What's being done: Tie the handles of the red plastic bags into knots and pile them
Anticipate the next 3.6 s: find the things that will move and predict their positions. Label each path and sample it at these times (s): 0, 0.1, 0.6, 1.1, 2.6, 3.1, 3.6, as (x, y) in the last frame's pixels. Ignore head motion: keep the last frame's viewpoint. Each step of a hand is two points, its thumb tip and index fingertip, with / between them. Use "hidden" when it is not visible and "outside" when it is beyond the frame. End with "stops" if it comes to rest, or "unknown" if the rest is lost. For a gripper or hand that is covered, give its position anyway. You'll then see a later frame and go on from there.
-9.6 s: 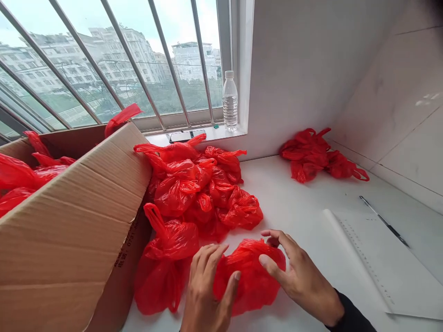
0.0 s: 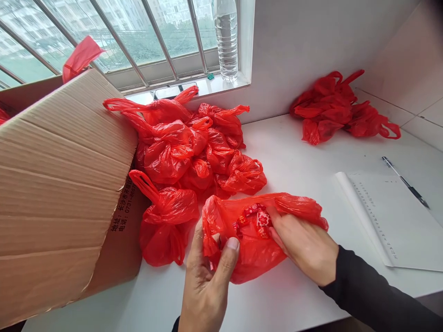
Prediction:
red bead bracelet: (253, 220) (252, 220) (254, 222) (252, 217) (249, 214) (246, 209) hidden
left hand: (234, 238)/(213, 213) (233, 237)/(211, 212) (237, 238)/(219, 215) (235, 232)/(211, 207) (237, 233)/(209, 204) (231, 236)/(203, 207) (228, 234)/(200, 209)
right hand: (276, 229)/(265, 218) (271, 227)/(264, 218) (275, 231)/(263, 216) (272, 230)/(264, 226) (263, 229)/(250, 219) (246, 225)/(240, 226) unknown

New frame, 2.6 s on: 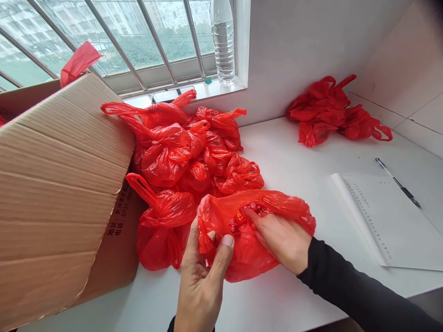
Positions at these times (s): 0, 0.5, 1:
left hand: (233, 236)/(206, 207) (227, 239)/(200, 210) (225, 237)/(197, 212)
right hand: (260, 232)/(247, 221) (244, 228)/(237, 229) unknown

